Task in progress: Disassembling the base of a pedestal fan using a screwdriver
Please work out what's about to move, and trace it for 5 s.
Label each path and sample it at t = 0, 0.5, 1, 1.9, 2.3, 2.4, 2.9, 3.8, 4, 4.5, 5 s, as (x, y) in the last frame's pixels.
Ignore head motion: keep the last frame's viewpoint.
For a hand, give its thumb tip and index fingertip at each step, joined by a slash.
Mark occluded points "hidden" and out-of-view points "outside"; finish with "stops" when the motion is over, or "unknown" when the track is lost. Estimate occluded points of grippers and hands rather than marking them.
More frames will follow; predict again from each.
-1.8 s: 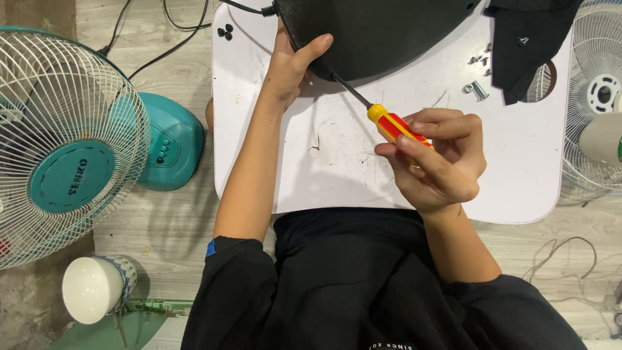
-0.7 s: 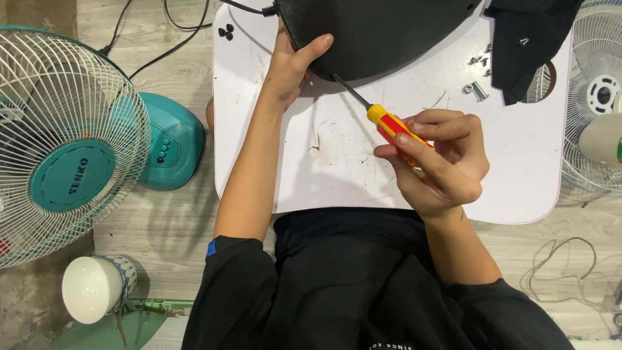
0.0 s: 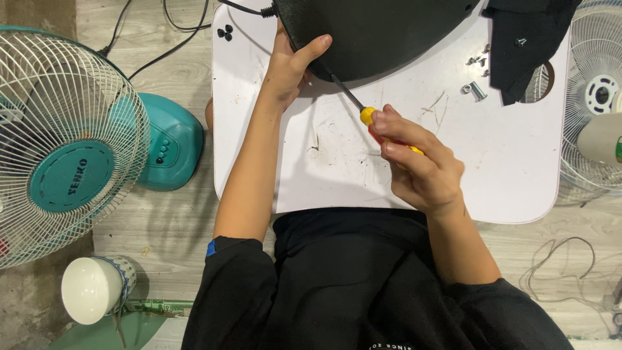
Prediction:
right hand: (380, 146)/(380, 144) (366, 152)/(392, 141) (369, 150)/(394, 142) (367, 149)/(394, 142) (369, 146)/(386, 146) (371, 145)/(386, 146) (384, 139)/(401, 139) (376, 148)/(399, 148) (387, 137)/(401, 138) (376, 142)/(403, 138) (384, 139)/(404, 140)

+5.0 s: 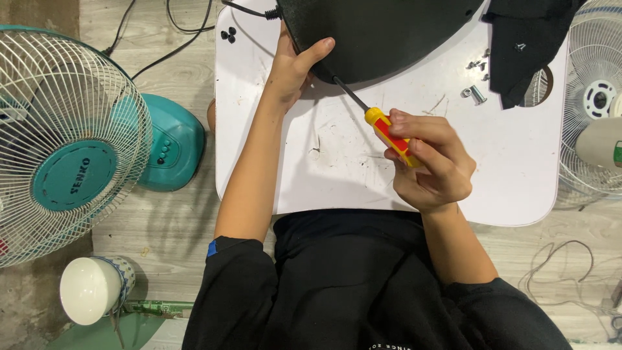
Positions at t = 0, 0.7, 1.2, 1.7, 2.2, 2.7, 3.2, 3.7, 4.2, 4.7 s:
red and yellow screwdriver: (379, 122) (381, 124) (379, 120) (379, 123) (382, 124) (386, 119) (390, 134) (397, 127) (399, 111) (377, 121)
right hand: (385, 141)/(406, 142) (377, 148)/(399, 150) (389, 141)/(406, 141) (383, 150)/(394, 154) (375, 147)/(399, 149) (372, 135)/(428, 142) (351, 114)/(379, 98) (355, 111)/(376, 100) (361, 103)/(360, 90) (339, 104)/(347, 100)

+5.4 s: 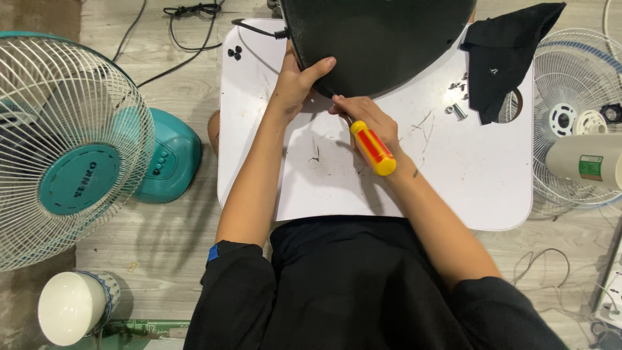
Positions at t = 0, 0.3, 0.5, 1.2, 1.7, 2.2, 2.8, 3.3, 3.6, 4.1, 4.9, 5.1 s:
red and yellow screwdriver: (362, 133) (359, 144) (361, 148) (376, 139) (378, 132) (381, 139) (399, 115) (395, 115) (400, 104) (419, 86) (453, 74) (544, 41)
right hand: (338, 130)/(333, 99) (337, 132)/(340, 130) (334, 130)/(335, 128) (350, 130)/(351, 125) (348, 118)/(350, 112) (343, 119)/(357, 112) (353, 105)/(366, 101) (352, 104)/(364, 107) (358, 107)/(362, 97) (387, 116)/(386, 111) (442, 102)/(444, 95) (512, 72)/(528, 77)

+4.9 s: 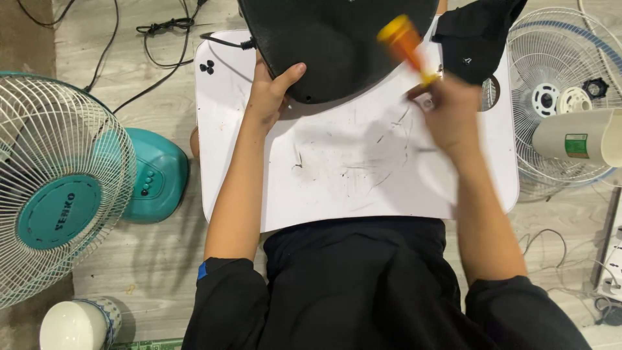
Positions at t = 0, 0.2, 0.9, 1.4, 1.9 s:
red and yellow screwdriver: (420, 67) (507, 24) (504, 40) (404, 85) hidden
left hand: (302, 71)/(286, 40) (301, 72)/(284, 40) (298, 74)/(281, 43) (284, 70)/(270, 42) (296, 81)/(272, 46)
right hand: (413, 96)/(413, 89) (480, 59)/(495, 62) (523, 20)/outside (392, 85)/(393, 66) outside

